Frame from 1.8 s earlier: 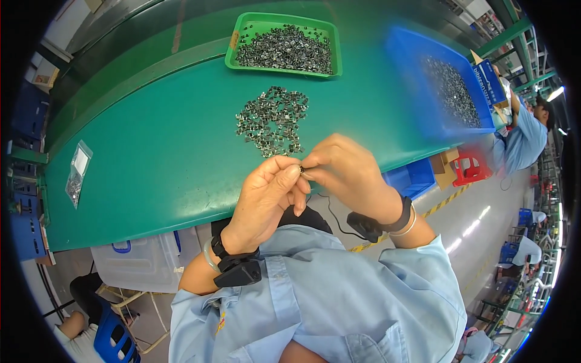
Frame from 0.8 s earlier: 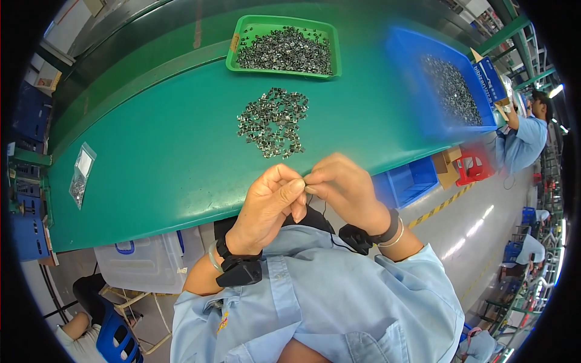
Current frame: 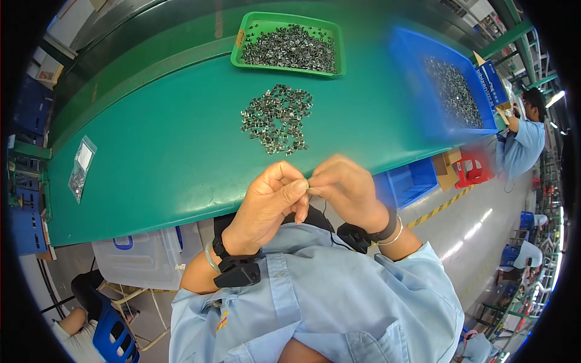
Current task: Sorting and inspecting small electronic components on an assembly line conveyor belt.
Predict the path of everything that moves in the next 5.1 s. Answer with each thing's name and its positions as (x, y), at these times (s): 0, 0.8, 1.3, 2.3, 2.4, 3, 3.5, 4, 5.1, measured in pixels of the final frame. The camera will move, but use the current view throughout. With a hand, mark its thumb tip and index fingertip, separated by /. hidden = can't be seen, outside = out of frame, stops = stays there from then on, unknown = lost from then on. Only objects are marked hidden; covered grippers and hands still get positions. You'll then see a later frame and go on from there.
small metal component: (309, 186) (314, 152) hidden hidden hidden hidden hidden hidden hidden
small metal component: hidden hidden (309, 99) (306, 161) (303, 163) (303, 170) (309, 181) (312, 188) (310, 159)
left hand: (298, 179)/(301, 185) (292, 173)/(301, 172) (287, 170)/(297, 164) (295, 160)/(305, 160) (294, 161)/(304, 163) (294, 169)/(301, 171) (299, 177)/(303, 181) (298, 181)/(309, 181) (289, 164)/(300, 168)
right hand: (311, 189)/(315, 183) (320, 147)/(323, 141) (324, 95)/(317, 90) (313, 164)/(317, 154) (311, 169)/(314, 161) (312, 178)/(313, 170) (313, 190)/(315, 181) (315, 191)/(321, 185) (315, 158)/(317, 152)

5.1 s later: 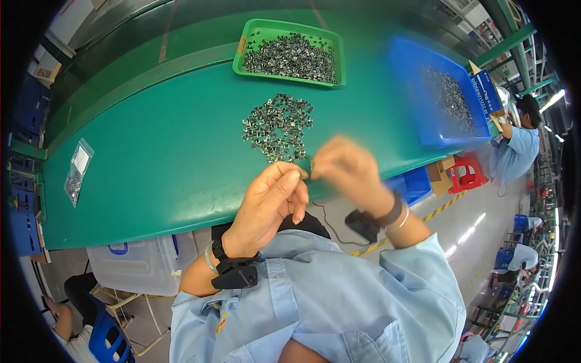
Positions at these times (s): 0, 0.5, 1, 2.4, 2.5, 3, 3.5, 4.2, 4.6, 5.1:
small metal component: hidden (314, 101) (324, 117) (305, 182) (305, 183) (306, 194) (310, 194) (309, 193) hidden hidden
right hand: (316, 168)/(319, 162) (325, 98)/(320, 94) (332, 118)/(328, 114) (311, 188)/(313, 181) (309, 189)/(311, 182) (310, 200)/(311, 191) (312, 199)/(319, 193) (310, 198)/(316, 192) (324, 140)/(326, 135) (316, 108)/(313, 101)

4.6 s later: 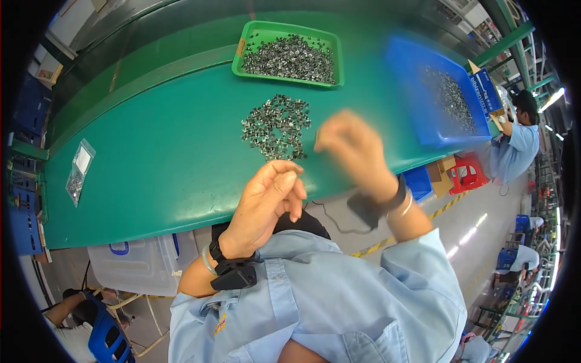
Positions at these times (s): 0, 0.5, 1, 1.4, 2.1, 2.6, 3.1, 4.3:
small metal component: hidden (307, 106) (313, 137) (305, 173) (305, 185) (305, 189) (311, 193) hidden
left hand: (290, 175)/(300, 175) (282, 175)/(293, 171) (286, 165)/(299, 164) (294, 171)/(304, 173) (295, 183)/(304, 186) (295, 184)/(298, 186) (297, 186)/(303, 190) (273, 167)/(280, 164)
right hand: (322, 140)/(323, 134) (315, 108)/(312, 101) (322, 144)/(324, 136) (310, 180)/(313, 169) (309, 193)/(314, 183) (307, 194)/(310, 186) (314, 197)/(319, 190) (312, 103)/(311, 96)

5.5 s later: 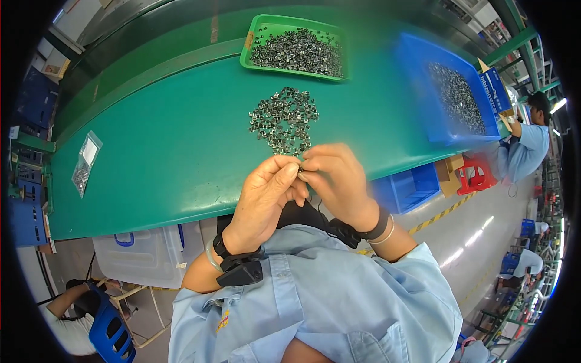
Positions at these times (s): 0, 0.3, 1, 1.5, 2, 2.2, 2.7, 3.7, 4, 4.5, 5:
small metal component: (300, 168) (302, 171) (307, 181) (311, 186) (310, 178) hidden hidden hidden hidden hidden hidden
small metal component: hidden hidden hidden hidden hidden hidden hidden (335, 117) (311, 152) (306, 161) (307, 162)
left hand: (288, 167)/(302, 165) (290, 167)/(300, 169) (295, 177)/(300, 180) (297, 178)/(305, 184) (298, 174)/(304, 178) (283, 161)/(292, 159) (279, 163)/(289, 160) (290, 163)/(300, 160) (301, 153)/(315, 154) (294, 157)/(307, 165) (296, 162)/(307, 162)
right hand: (305, 172)/(309, 163) (310, 176)/(311, 168) (310, 188)/(314, 179) (313, 187)/(320, 183) (314, 180)/(318, 175) (333, 89)/(331, 86) (328, 97)/(317, 95) (339, 125)/(337, 116) (318, 156)/(316, 142) (316, 171)/(315, 153) (310, 169)/(314, 157)

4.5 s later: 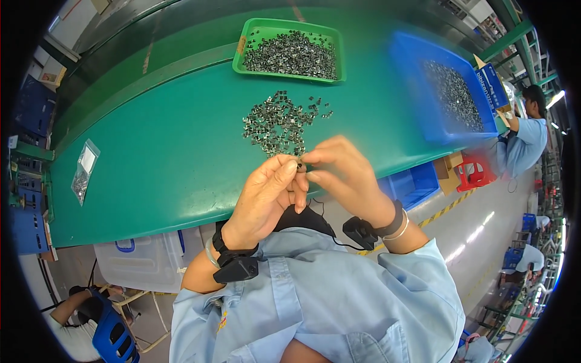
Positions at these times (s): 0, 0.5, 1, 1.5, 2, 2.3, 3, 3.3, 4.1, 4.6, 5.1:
small metal component: (300, 166) (302, 167) (301, 187) (300, 181) (299, 191) (302, 188) (305, 189) (313, 160) hidden hidden hidden
left hand: (288, 162)/(302, 170) (290, 168)/(302, 166) (292, 179)/(298, 184) (290, 179)/(298, 182) (288, 185)/(294, 187) (294, 184)/(296, 188) (295, 183)/(299, 188) (284, 172)/(294, 178) (286, 163)/(299, 171) (289, 169)/(298, 177) (290, 174)/(297, 181)
right hand: (311, 176)/(309, 158) (305, 173)/(309, 161) (310, 190)/(308, 179) (307, 185)/(309, 179) (303, 198)/(305, 188) (307, 193)/(309, 186) (307, 193)/(309, 187) (319, 156)/(321, 152) (307, 171)/(307, 164) (308, 177)/(308, 173) (305, 180)/(307, 176)

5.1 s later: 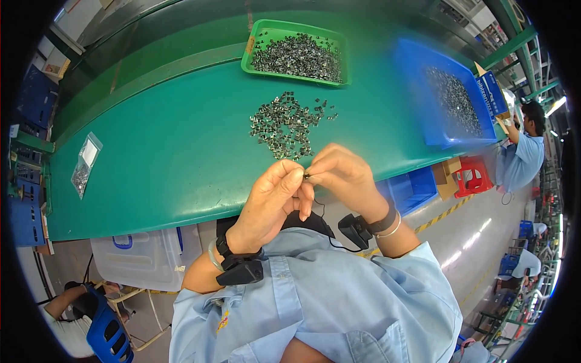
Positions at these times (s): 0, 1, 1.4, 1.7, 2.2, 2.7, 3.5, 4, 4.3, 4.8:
small metal component: hidden hidden (331, 99) (335, 108) (313, 158) (307, 174) (309, 174) (314, 184) stops
left hand: (297, 171)/(303, 179) (295, 165)/(305, 163) (293, 165)/(303, 163) (296, 168)/(306, 165) (301, 160)/(318, 164) (297, 174)/(311, 177) (300, 172)/(308, 175) (305, 180)/(309, 184) stops
right hand: (311, 179)/(312, 174) (326, 129)/(327, 124) (338, 97)/(337, 91) (339, 110)/(338, 104) (318, 164)/(321, 154) (314, 179)/(316, 169) (315, 178)/(317, 171) (317, 189)/(320, 180) (317, 190)/(323, 183) (317, 185)/(321, 179)

